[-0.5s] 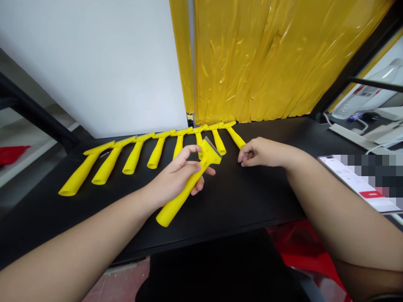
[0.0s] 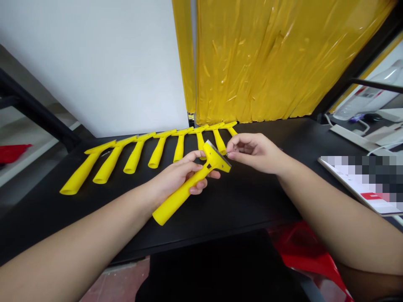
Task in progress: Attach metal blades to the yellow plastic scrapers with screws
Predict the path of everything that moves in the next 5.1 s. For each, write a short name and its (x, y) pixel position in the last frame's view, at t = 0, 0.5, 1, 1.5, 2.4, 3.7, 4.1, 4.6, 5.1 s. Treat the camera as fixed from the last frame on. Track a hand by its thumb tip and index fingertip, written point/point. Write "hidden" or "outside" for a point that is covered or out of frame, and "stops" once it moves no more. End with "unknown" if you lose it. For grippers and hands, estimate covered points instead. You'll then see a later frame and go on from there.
yellow plastic scraper with metal blade: (192, 182) (193, 188) (198, 190) (198, 190) (192, 190) (189, 192) stops
small red-handled screwdriver: (268, 148) (268, 148) (268, 148) (268, 148) (268, 148) (207, 149) stops
small metal screw: (226, 154) (215, 161) (216, 163) (215, 166) (212, 168) (209, 172) stops
left hand: (205, 168)/(205, 156) (208, 172)/(214, 159) (217, 174)/(215, 164) (218, 177)/(215, 169) (211, 180)/(213, 172) (209, 184)/(212, 177) (209, 183)/(211, 178) stops
right hand: (227, 157)/(229, 154) (216, 161)/(217, 160) (214, 167)/(219, 154) (215, 172)/(214, 162) (272, 153)/(273, 149) (215, 149)/(212, 128) (213, 159)/(209, 141) (212, 162)/(208, 145) (211, 157)/(208, 140)

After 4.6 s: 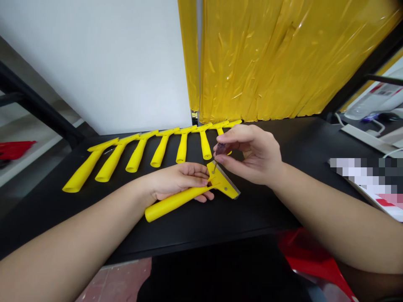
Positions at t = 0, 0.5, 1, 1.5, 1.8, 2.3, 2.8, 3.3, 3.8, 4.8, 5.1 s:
right hand: (217, 163)/(214, 146) (217, 158)/(214, 140) (217, 151)/(217, 131) (217, 154)/(217, 133) (217, 154)/(219, 130) (219, 160)/(216, 142) (215, 163)/(218, 153) (217, 161)/(212, 154) (218, 160)/(210, 157) (214, 163)/(218, 164) (218, 159)/(215, 155)

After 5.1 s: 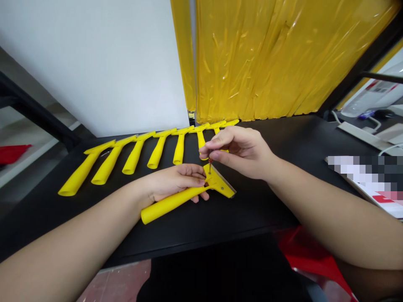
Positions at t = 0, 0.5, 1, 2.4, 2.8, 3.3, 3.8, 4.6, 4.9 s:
yellow plastic scraper with metal blade: (190, 194) (188, 195) (187, 195) (172, 181) (173, 183) (171, 185) (177, 169) (221, 116) (262, 125)
small red-handled screwdriver: (210, 159) (213, 156) (214, 154) (210, 140) (208, 144) (212, 151) (212, 173) (217, 175) (217, 175)
left hand: (211, 185)/(209, 180) (211, 186)/(208, 180) (210, 185)/(211, 181) (192, 150)/(182, 146) (191, 151)/(179, 148) (192, 151)/(181, 144) (179, 141)/(172, 140) (192, 158)/(184, 151) (192, 160)/(191, 160)
right hand: (213, 160)/(209, 155) (212, 150)/(215, 142) (214, 152)/(212, 143) (213, 145)/(214, 148) (205, 148)/(216, 152) (212, 157)/(218, 160) (207, 169)/(209, 168) (228, 128)/(226, 120) (259, 125)/(260, 123)

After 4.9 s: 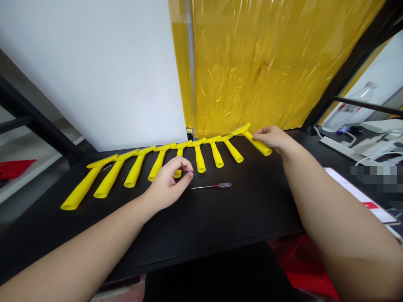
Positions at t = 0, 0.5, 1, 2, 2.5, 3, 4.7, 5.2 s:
yellow plastic scraper with metal blade: (253, 140) (246, 144) (244, 146) (245, 150) (239, 144) stops
left hand: (191, 173)/(190, 173) (188, 173)/(191, 171) (189, 174)/(193, 171) (131, 154)/(118, 148) (152, 159)/(150, 149) (146, 161)/(140, 150) (138, 156)/(130, 151) unknown
right hand: (251, 140)/(252, 138) (246, 145)/(247, 143) (244, 146)/(244, 144) (240, 146)/(240, 143) (231, 149)/(230, 142) (230, 151)/(228, 144) stops

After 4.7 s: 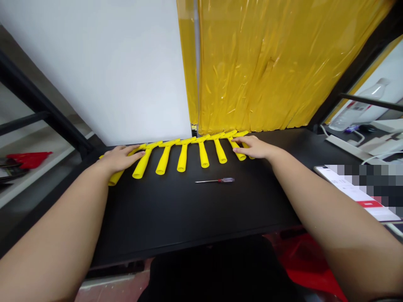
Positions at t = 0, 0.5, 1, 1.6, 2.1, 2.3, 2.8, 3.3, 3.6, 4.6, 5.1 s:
yellow plastic scraper with metal blade: (242, 137) (242, 137) (242, 137) (242, 137) (242, 137) (242, 137) (248, 142) (258, 139) (253, 121) (208, 170) (185, 183)
right hand: (233, 150)/(231, 142) (233, 151)/(231, 142) (233, 151)/(231, 142) (233, 151)/(230, 142) (233, 151)/(231, 142) (234, 147)/(231, 141) (240, 145)/(236, 141) (255, 145)/(258, 138) (253, 127)/(254, 120) (212, 184)/(210, 174) (226, 183)/(229, 181)

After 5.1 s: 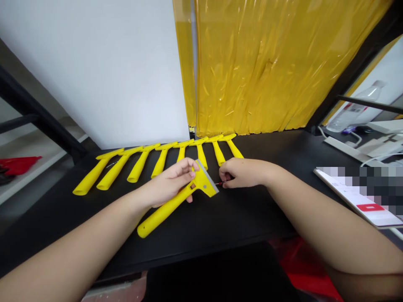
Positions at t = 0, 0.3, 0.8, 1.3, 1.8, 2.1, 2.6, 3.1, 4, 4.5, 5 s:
yellow plastic scraper with metal blade: (181, 197) (189, 197) (198, 198) (201, 202) (200, 201) (196, 198) stops
small red-handled screwdriver: (220, 183) (233, 166) (232, 148) (230, 158) (216, 170) stops
right hand: (225, 187)/(228, 185) (235, 170)/(241, 167) (230, 138)/(230, 141) (228, 150)/(225, 147) (210, 171)/(215, 166) (208, 176)/(213, 169) (210, 170)/(217, 158) (214, 168)/(208, 163) (212, 146)/(216, 159) (212, 147)/(211, 159) (213, 147)/(211, 156)

